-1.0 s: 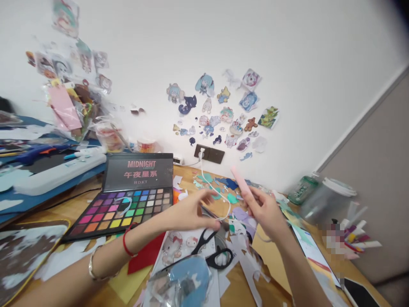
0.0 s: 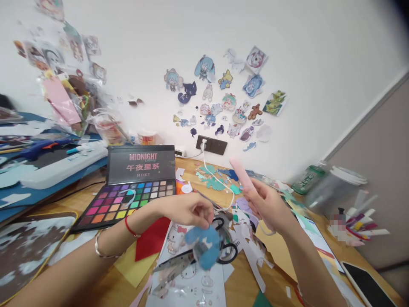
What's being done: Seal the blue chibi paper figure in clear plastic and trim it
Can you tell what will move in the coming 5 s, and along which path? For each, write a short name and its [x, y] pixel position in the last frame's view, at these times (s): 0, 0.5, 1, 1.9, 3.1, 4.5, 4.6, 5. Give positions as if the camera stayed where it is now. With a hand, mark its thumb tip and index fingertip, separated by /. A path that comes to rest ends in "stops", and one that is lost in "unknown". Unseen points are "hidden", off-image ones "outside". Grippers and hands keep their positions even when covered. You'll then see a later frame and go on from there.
blue chibi paper figure in clear plastic: [204, 246] [215, 194] [185, 187] [198, 194] [185, 169] [198, 159] [201, 160] hidden
pink mini hair straightener: [246, 183] [241, 194] [241, 205] [257, 204] [240, 199] [242, 191] [244, 191] [236, 195]
left hand: [210, 229]/[208, 226] [211, 172]/[208, 175] [187, 158]/[208, 171] [193, 177]/[208, 161] [187, 155]/[187, 160] [192, 154]/[189, 147] [187, 151]/[176, 131] [210, 191]/[219, 173]
right hand: [243, 185]/[238, 182] [232, 205]/[231, 181] [232, 185]/[227, 211] [221, 206]/[220, 208] [242, 197]/[234, 216] [238, 198]/[233, 196] [241, 198]/[241, 185] [244, 202]/[241, 185]

